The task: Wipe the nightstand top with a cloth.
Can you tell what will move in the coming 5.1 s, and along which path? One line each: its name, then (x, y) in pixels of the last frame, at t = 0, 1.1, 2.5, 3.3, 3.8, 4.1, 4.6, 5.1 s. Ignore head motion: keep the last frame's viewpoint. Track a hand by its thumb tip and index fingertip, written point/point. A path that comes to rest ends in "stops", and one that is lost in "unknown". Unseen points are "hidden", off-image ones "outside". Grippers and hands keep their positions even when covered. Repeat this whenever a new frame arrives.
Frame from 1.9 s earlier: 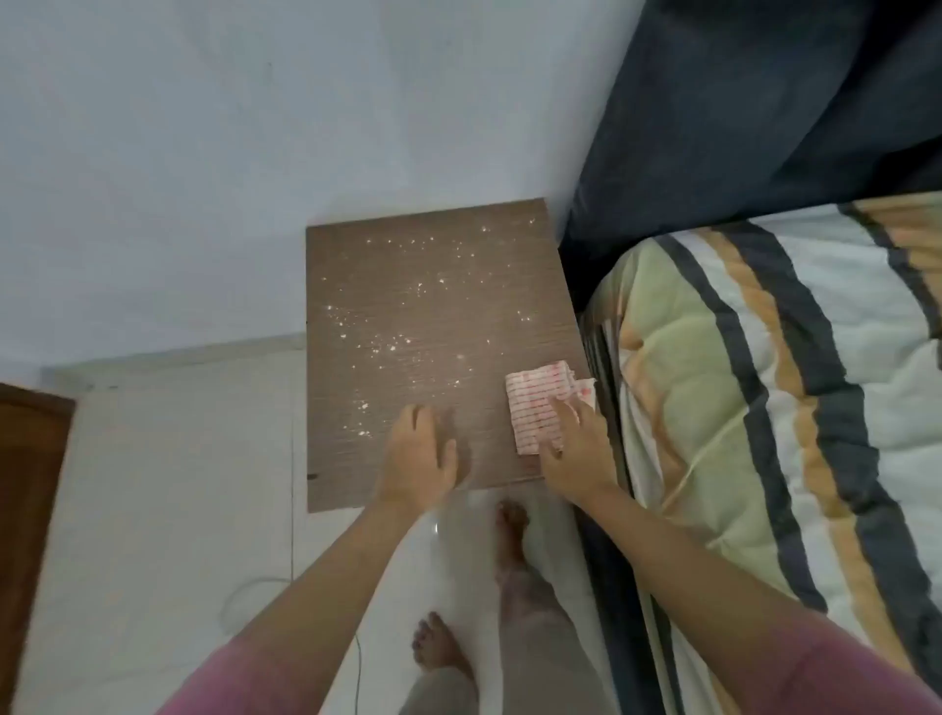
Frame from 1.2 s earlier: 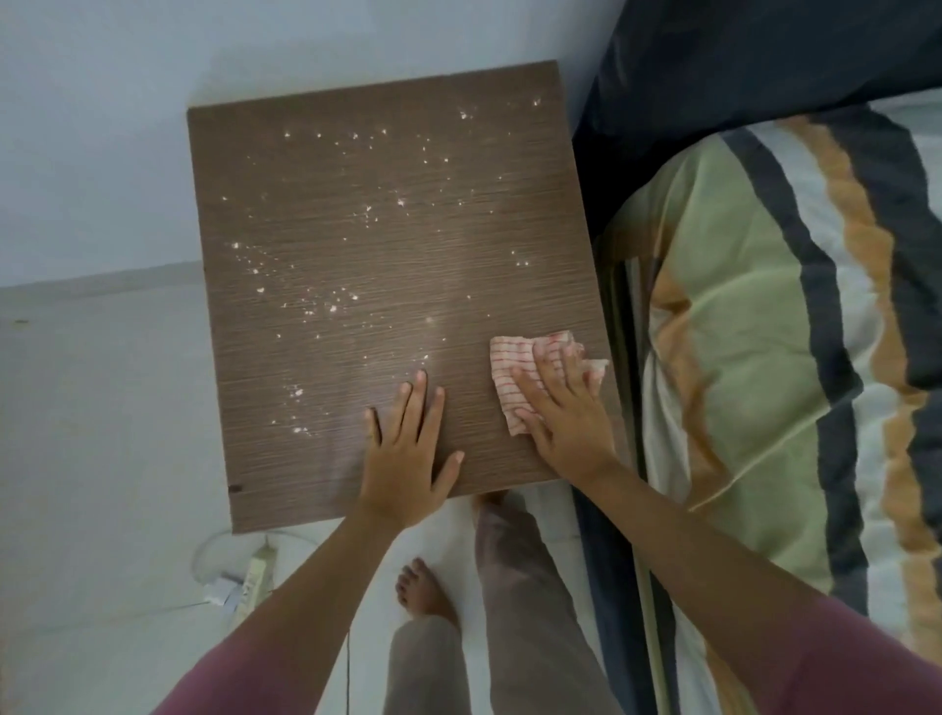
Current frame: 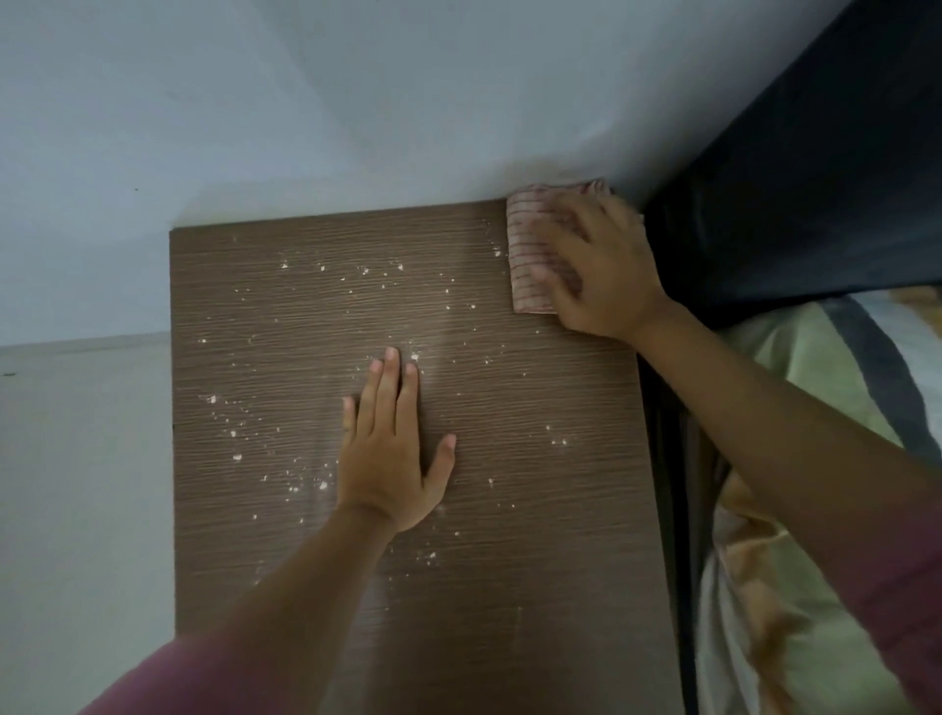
red and white checked cloth: (555, 245) (577, 383) outside (526, 335) (495, 237) (499, 245) (507, 384) (516, 505)
left hand: (449, 432)/(404, 365) (450, 428)/(407, 361) (485, 676)/(436, 593) (417, 421)/(372, 349) (415, 408)/(372, 338) (416, 408)/(373, 340) (415, 404)/(373, 338) (419, 586)/(380, 508)
right hand: (535, 263)/(532, 222) (547, 417)/(526, 359) outside (531, 358)/(506, 299) (481, 266)/(457, 230) (476, 284)/(454, 247) (480, 423)/(458, 378) (485, 543)/(465, 493)

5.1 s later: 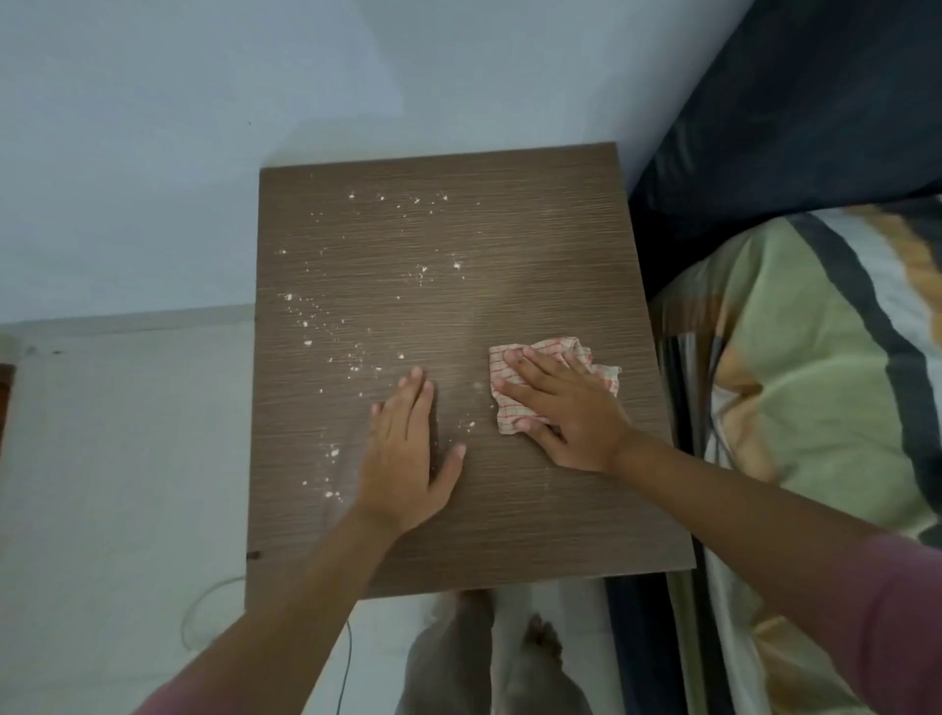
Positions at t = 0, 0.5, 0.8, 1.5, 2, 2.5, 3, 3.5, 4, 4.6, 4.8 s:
red and white checked cloth: (543, 382) (561, 470) (566, 506) (560, 527) (487, 212) (470, 175) (474, 200) (492, 289) (497, 375) (507, 459) (513, 495)
left hand: (462, 445)/(428, 384) (452, 500)/(411, 440) (453, 499)/(412, 438) (437, 514)/(399, 447) (428, 311)/(397, 259) (422, 305)/(390, 257) (424, 306)/(390, 257) (422, 302)/(388, 249) (419, 483)/(391, 431) stops
right hand: (517, 413)/(499, 376) (533, 505)/(514, 462) (538, 541)/(517, 495) (575, 533)/(545, 496) (492, 226)/(477, 195) (461, 199)/(439, 169) (457, 229)/(438, 197) (467, 319)/(452, 282) (469, 402)/(456, 362) (479, 489)/(464, 448) (485, 522)/(471, 482)

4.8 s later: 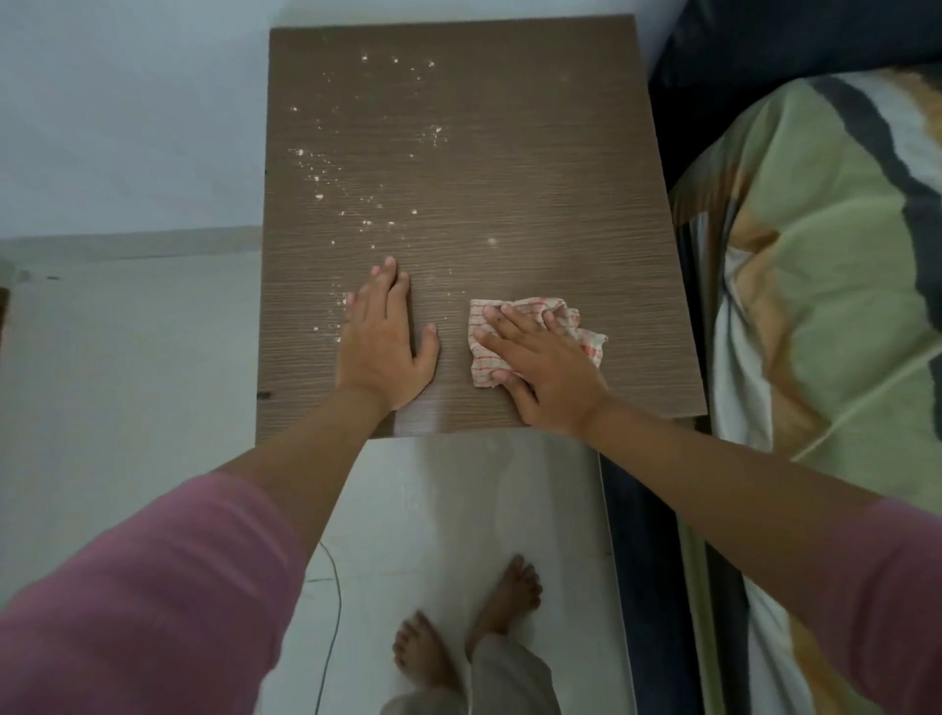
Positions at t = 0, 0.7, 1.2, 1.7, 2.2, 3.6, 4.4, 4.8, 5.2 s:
red and white checked cloth: (525, 341) (514, 458) (473, 172) (447, 37) (450, 45) (471, 255) (473, 379) (433, 456) (395, 224)
left hand: (431, 326)/(401, 277) (412, 395)/(382, 329) (403, 211)/(367, 157) (409, 159)/(373, 110) (408, 165)/(374, 118) (381, 290)/(362, 238) (370, 381)/(319, 321) (366, 382)/(315, 313) (339, 294)/(298, 232)
right hand: (497, 367)/(484, 330) (536, 470)/(506, 426) (492, 184)/(470, 152) (439, 64)/(424, 37) (436, 75)/(413, 39) (441, 283)/(430, 239) (445, 408)/(432, 369) (444, 455)/(433, 424) (408, 226)/(396, 196)

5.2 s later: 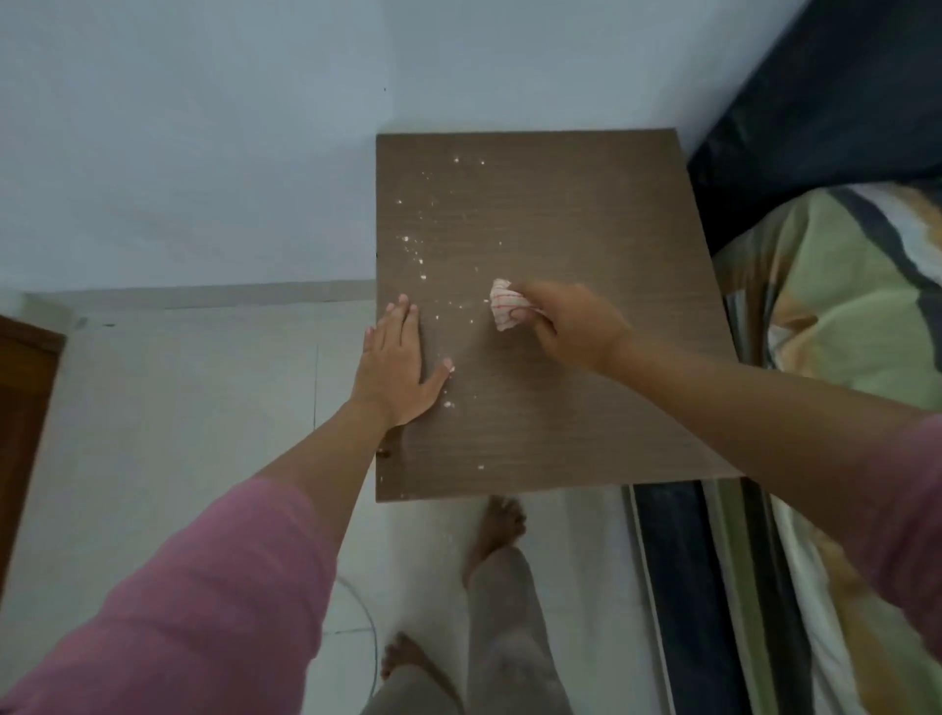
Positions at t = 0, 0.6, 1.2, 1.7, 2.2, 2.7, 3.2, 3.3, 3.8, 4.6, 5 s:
red and white checked cloth: (509, 304) (478, 133) (486, 149) (497, 220) (504, 305) (507, 375) (508, 428) (509, 442) (501, 475) (465, 143) (447, 144)
left hand: (448, 357)/(410, 303) (441, 246)/(417, 216) (440, 250)/(417, 220) (438, 251)/(417, 217) (434, 356)/(413, 312) (433, 403)/(421, 361) (431, 399)/(419, 357) (432, 399)/(421, 357) (432, 400)/(421, 357) (433, 272)/(412, 240) (432, 273)/(413, 240)
right hand: (522, 306)/(510, 280) (481, 143)/(464, 123) (468, 172)/(453, 152) (475, 242)/(461, 215) (479, 327)/(465, 295) (483, 401)/(466, 369) (480, 451)/(467, 420) (483, 466)/(469, 434) (507, 473)/(513, 469) (473, 152)/(451, 121) (431, 159)/(412, 140)

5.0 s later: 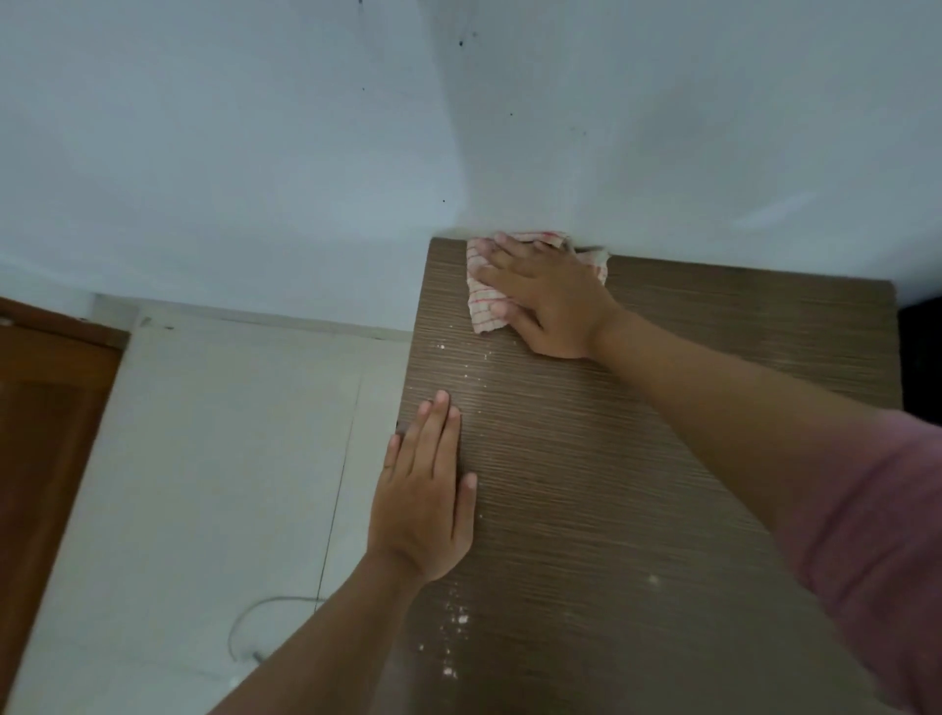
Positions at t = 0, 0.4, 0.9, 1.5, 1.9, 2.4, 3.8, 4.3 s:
red and white checked cloth: (524, 277) (522, 283) (522, 381) (506, 582) (498, 649) outside (484, 594) (536, 331)
left hand: (466, 469)/(452, 409) (466, 469)/(451, 410) (453, 463)/(437, 404) (403, 700)/(398, 628) outside/(392, 641) (387, 714)/(389, 645) (438, 634)/(408, 552) (454, 539)/(414, 467)
right hand: (497, 299)/(476, 262) (488, 313)/(471, 270) (480, 409)/(466, 362) (457, 602)/(452, 538) (447, 666)/(442, 605) outside/(432, 694) (499, 623)/(484, 566) (494, 343)/(492, 305)

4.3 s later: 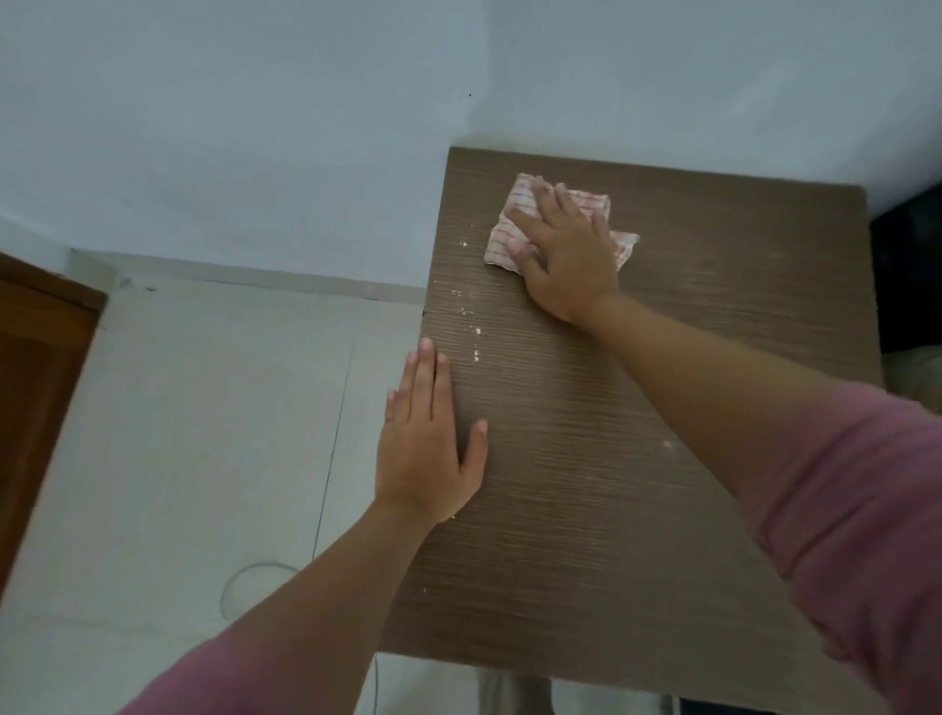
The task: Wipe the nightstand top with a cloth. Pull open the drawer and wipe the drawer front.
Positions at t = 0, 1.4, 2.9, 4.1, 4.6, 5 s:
red and white checked cloth: (553, 229) (470, 368) (471, 648) (463, 669) (463, 682) outside
left hand: (481, 419)/(441, 355) (422, 582)/(411, 513) (375, 621)/(378, 591) (375, 619)/(388, 615) stops
right hand: (515, 239)/(510, 207) (431, 392)/(420, 350) (438, 675)/(410, 639) (440, 671)/(412, 657) (435, 676)/(406, 671) outside

